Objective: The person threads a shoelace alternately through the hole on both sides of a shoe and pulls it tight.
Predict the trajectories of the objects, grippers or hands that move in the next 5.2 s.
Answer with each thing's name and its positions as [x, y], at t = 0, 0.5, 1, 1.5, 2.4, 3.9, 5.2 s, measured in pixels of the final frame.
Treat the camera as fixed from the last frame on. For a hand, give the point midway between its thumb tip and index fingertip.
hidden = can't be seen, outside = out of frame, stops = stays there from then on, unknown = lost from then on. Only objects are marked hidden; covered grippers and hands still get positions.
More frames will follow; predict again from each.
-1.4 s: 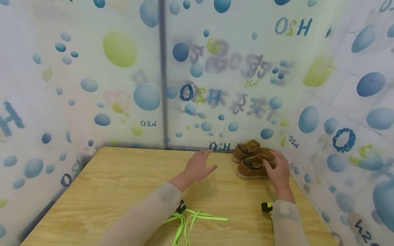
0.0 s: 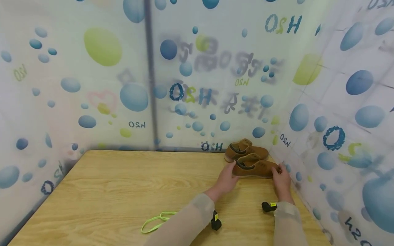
brown suede shoe: [255, 168] [250, 169] [244, 172] [231, 175] [194, 178] [173, 182] [173, 183]
neon green shoelace: [157, 219] [157, 219] [157, 219] [157, 219] [157, 219] [157, 219] [156, 237]
left hand: [234, 168] [229, 167] [222, 168] [209, 171] [173, 172] [150, 175] [150, 175]
right hand: [274, 165] [270, 169] [263, 171] [252, 173] [222, 177] [194, 201] [194, 194]

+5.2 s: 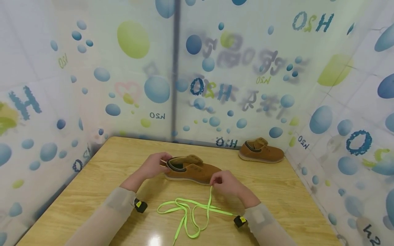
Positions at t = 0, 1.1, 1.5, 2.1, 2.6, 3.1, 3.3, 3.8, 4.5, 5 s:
left hand: [168, 164] [190, 162] [194, 170] [193, 170] [194, 170] [193, 170] [193, 170] [193, 170] [190, 165] [199, 167]
right hand: [209, 186] [210, 170] [204, 169] [200, 172] [201, 173] [201, 175] [200, 175] [199, 174] stops

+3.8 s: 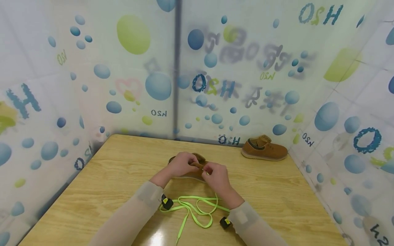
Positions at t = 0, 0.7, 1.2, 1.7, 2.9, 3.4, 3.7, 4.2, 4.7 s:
neon green shoelace: [198, 206] [198, 205] [198, 205] [197, 204] [196, 192] [197, 189] [197, 187] stops
left hand: [195, 168] [192, 164] [201, 165] [199, 160] [174, 132] [166, 125] [161, 123] [155, 120] [148, 114]

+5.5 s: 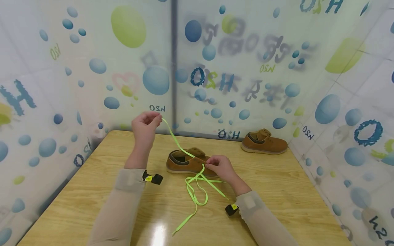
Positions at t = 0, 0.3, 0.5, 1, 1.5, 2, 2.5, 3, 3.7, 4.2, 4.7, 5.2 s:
left hand: [157, 115] [164, 118] [171, 121] [189, 137] [196, 149] [196, 154] [196, 155] [198, 155] [200, 155] [199, 151] [184, 149] [185, 150]
right hand: [202, 165] [202, 166] [201, 166] [201, 166] [208, 156] [201, 156] [202, 155] [201, 155] [200, 154] [204, 153] [210, 148] [220, 141]

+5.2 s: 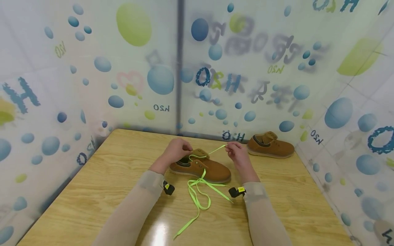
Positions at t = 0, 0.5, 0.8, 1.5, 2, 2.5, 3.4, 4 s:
right hand: [225, 143] [237, 136] [248, 134] [256, 134] [254, 137] [254, 136] [263, 137] [263, 136]

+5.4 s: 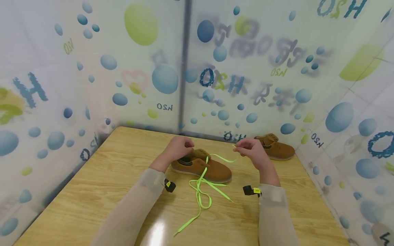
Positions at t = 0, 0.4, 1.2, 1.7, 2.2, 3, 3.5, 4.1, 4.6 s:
left hand: [190, 149] [196, 155] [195, 162] [196, 162] [196, 162] [196, 160] [196, 161] [198, 163] [197, 159]
right hand: [232, 148] [216, 159] [202, 167] [201, 166] [199, 165] [200, 165] [199, 166] [199, 167] [201, 165]

